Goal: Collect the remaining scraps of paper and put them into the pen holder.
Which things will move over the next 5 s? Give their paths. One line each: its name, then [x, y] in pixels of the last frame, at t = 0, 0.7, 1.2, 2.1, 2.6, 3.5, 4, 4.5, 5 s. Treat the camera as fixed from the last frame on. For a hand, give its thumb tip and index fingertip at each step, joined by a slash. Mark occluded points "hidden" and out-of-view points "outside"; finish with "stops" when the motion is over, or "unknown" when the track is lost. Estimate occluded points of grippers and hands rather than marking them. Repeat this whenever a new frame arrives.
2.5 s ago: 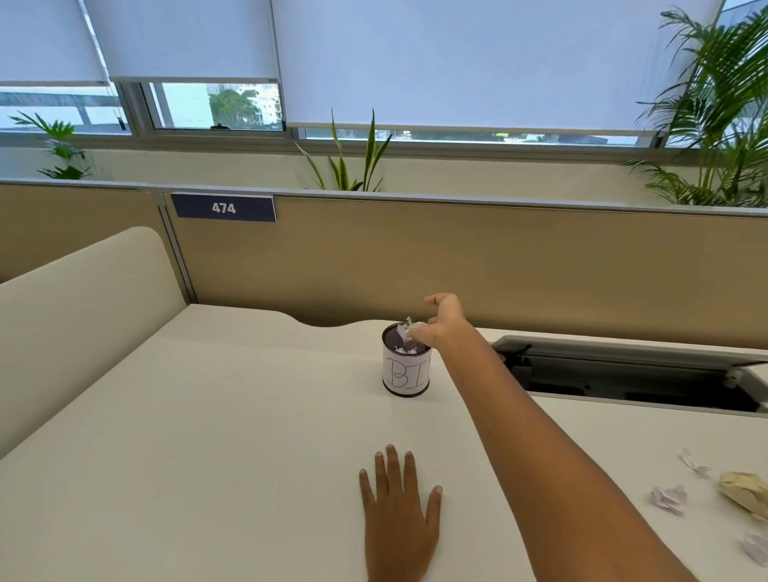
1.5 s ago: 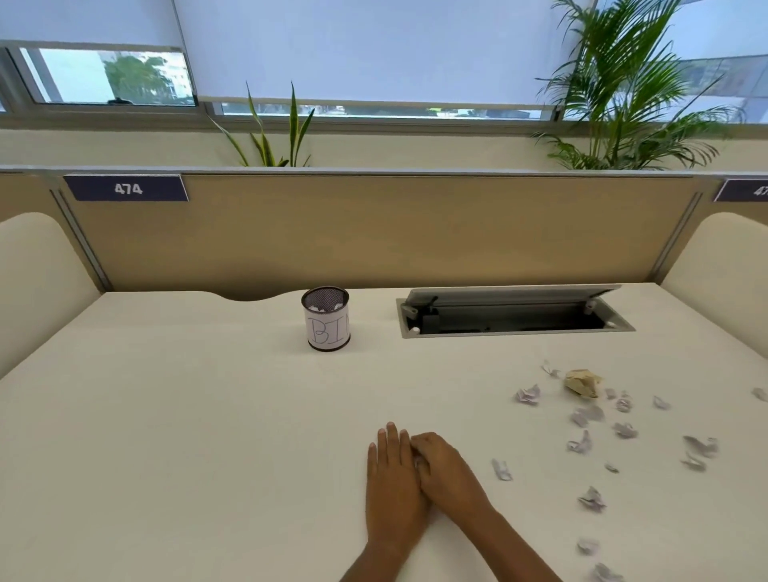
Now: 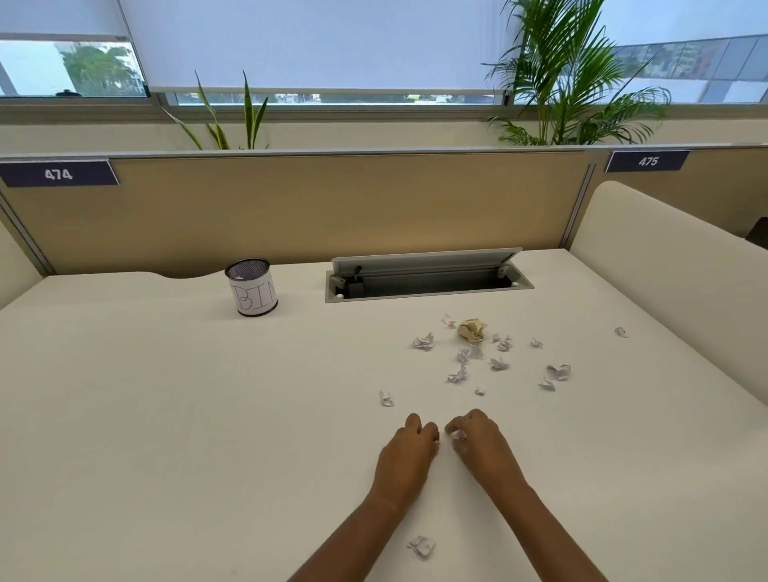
narrow white paper scrap: [386, 398] [386, 398] [356, 385] [298, 359] hidden hidden hidden hidden hidden
crumpled white paper scrap: hidden [360, 396] [329, 399] [279, 366] [239, 283] hidden hidden hidden hidden
small white paper wad: [460, 434] [398, 418] hidden hidden hidden hidden hidden hidden hidden
left hand: [433, 435]/[431, 429] [359, 377]/[369, 381] [329, 385]/[337, 387] [282, 359]/[288, 356] [240, 288]/[243, 280] [231, 249]/[241, 249] [263, 350]/[262, 333] [262, 349]/[261, 326] [271, 396]/[265, 372]
right hand: [458, 434]/[446, 422] [386, 372]/[378, 361] [391, 409]/[376, 394] [288, 355]/[276, 348] [287, 381]/[291, 362] [292, 426]/[292, 416] [318, 379]/[322, 401] [266, 270]/[264, 270] [271, 271]/[266, 267]

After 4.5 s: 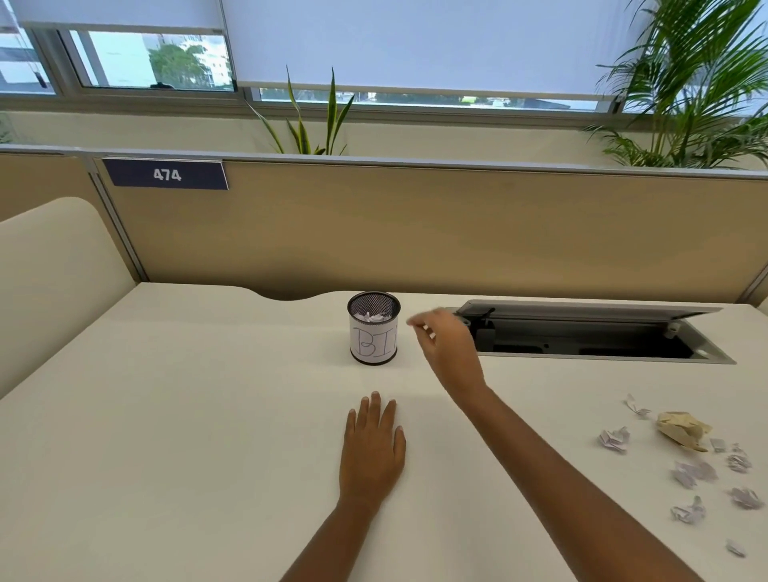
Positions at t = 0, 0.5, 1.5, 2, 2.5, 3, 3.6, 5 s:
folded white paper scrap: outside outside outside outside outside [510, 517] [451, 392] hidden
left hand: [397, 422]/[391, 387] [406, 487]/[395, 449] outside/[520, 558] outside outside [566, 536]/[608, 554] [443, 370]/[457, 376] [588, 461]/[567, 422]
right hand: [419, 323]/[412, 321] [413, 319]/[405, 311] [635, 562]/[618, 530] outside outside [587, 577]/[579, 574] [547, 501]/[529, 469] [663, 476]/[677, 438]

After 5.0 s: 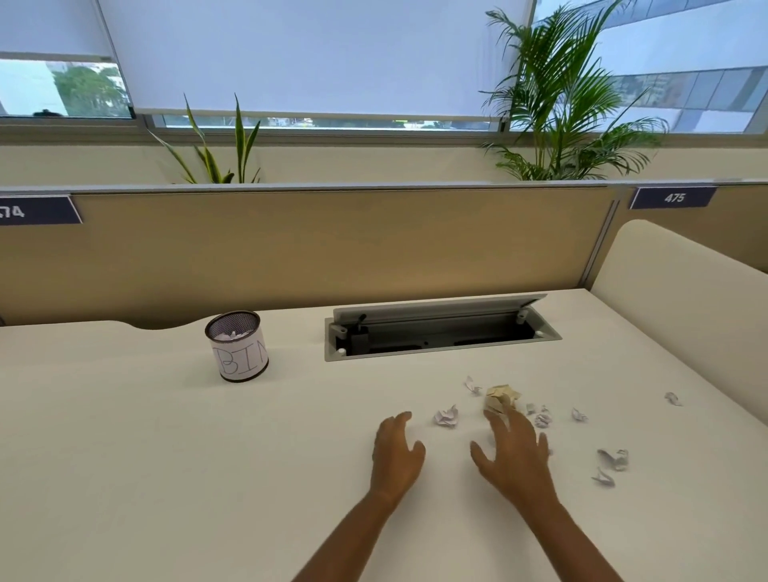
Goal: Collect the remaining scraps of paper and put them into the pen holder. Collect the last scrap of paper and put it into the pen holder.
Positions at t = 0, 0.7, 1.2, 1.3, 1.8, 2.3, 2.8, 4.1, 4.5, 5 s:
crumpled white paper scrap: [446, 416] [446, 416] [446, 416] [446, 416] [446, 416] [446, 416] [446, 416] [446, 416] [475, 439] [552, 466]
crumpled white paper scrap: hidden [453, 467] hidden hidden hidden [340, 418] [223, 322] hidden hidden hidden
left hand: [416, 439]/[406, 408] [429, 430]/[463, 447] [422, 399]/[435, 424] [425, 389]/[433, 419] [395, 401]/[407, 419] [339, 408]/[353, 405] [220, 324]/[228, 306] [442, 422]/[437, 387] [479, 431]/[472, 429] [543, 463]/[559, 459]
right hand: [474, 441]/[488, 407] [454, 460]/[434, 456] [502, 449]/[503, 427] [499, 461]/[502, 434] [458, 468]/[440, 462] [339, 407]/[333, 387] [331, 487]/[333, 451] [460, 466]/[465, 473] [529, 502]/[514, 493] [630, 445]/[616, 437]

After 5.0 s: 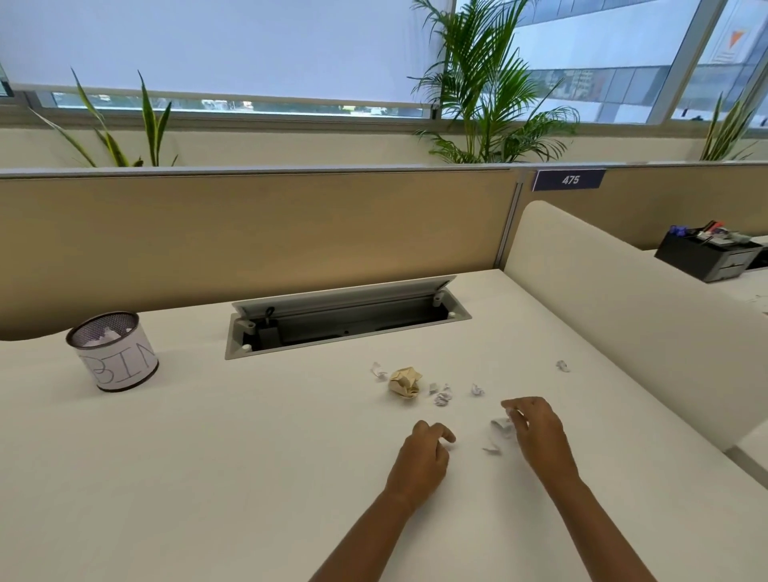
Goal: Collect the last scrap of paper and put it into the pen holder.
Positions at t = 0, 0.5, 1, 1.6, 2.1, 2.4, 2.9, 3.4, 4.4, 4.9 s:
crumpled white paper scrap: [445, 443] hidden hidden [224, 435] [125, 383] [92, 326] hidden hidden hidden hidden
folded white paper scrap: [503, 426] [470, 451] [381, 437] hidden hidden hidden hidden hidden hidden hidden
left hand: [436, 441]/[452, 435] [438, 437]/[450, 426] [383, 418]/[396, 427] [220, 419]/[233, 416] [99, 364]/[121, 366] [51, 305]/[82, 314] [89, 308]/[89, 307] [147, 336]/[155, 329] [228, 404]/[215, 385] [301, 474]/[285, 444]
right hand: [515, 414]/[505, 408] [468, 450]/[459, 436] [382, 435]/[367, 421] [319, 442]/[319, 423] [317, 474]/[295, 436] [320, 472]/[300, 456] [280, 449]/[265, 445] [192, 355]/[175, 346] [299, 446]/[283, 433] [408, 396]/[398, 384]

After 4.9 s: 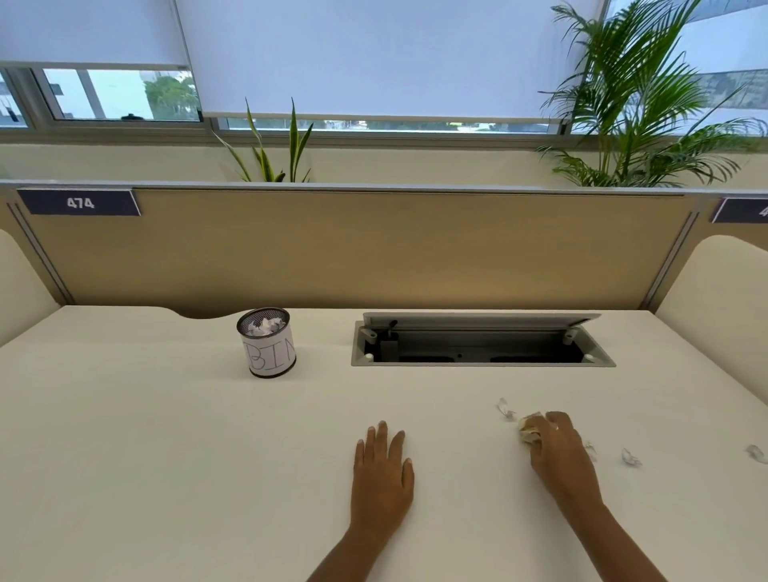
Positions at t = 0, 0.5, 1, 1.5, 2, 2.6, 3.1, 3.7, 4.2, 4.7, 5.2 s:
crumpled tan paper ball: [530, 428] [402, 432] [260, 320] [264, 322] stops
thin twisted paper scrap: [506, 410] [506, 410] [506, 410] [506, 410] [506, 410] [506, 410] [502, 458] hidden hidden hidden hidden
small crumpled paper wad: [589, 452] [589, 452] [589, 452] [589, 452] [589, 452] [589, 452] [589, 452] [582, 453] [519, 446] [452, 438] [382, 429]
left hand: [421, 501]/[406, 465] [398, 421]/[406, 417] [248, 330]/[251, 313] [298, 333]/[272, 318] [345, 409]/[327, 373] [459, 510]/[443, 474] [486, 433]/[512, 435] [568, 455]/[557, 426] [534, 464]/[546, 439] [491, 443]/[523, 434] [378, 410]/[392, 404]
right hand: [544, 446]/[531, 429] [403, 440]/[395, 414] [376, 502]/[372, 469] [377, 437]/[378, 455] [385, 500]/[376, 470] [506, 418]/[497, 393] [513, 458]/[493, 439] [574, 458]/[586, 417] [585, 462]/[565, 449] [516, 462]/[499, 444] [438, 463]/[422, 444]

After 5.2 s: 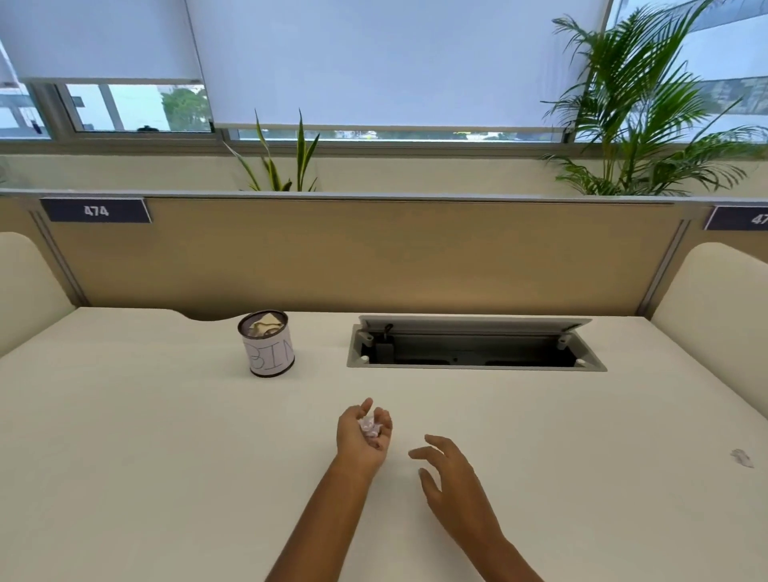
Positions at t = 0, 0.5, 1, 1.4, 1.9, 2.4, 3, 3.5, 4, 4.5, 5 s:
small crumpled paper wad: [370, 426] [245, 313] hidden hidden hidden hidden hidden hidden hidden hidden hidden
left hand: [367, 408]/[380, 402] [224, 304]/[242, 301] [283, 314]/[272, 317] [290, 326]/[275, 333] [292, 329]/[275, 321] [357, 442]/[332, 403] [460, 496]/[433, 454] [555, 482]/[527, 440] [560, 496]/[523, 453] [448, 491]/[427, 447] [288, 501]/[286, 456]
right hand: [422, 459]/[407, 441] [398, 452]/[395, 475] [393, 448]/[390, 468] [388, 447]/[389, 465] [400, 451]/[397, 462] [407, 516]/[399, 480] [488, 519]/[474, 486] [718, 478]/[698, 453] [743, 474]/[713, 462] [588, 490]/[575, 470] [378, 491]/[374, 471]

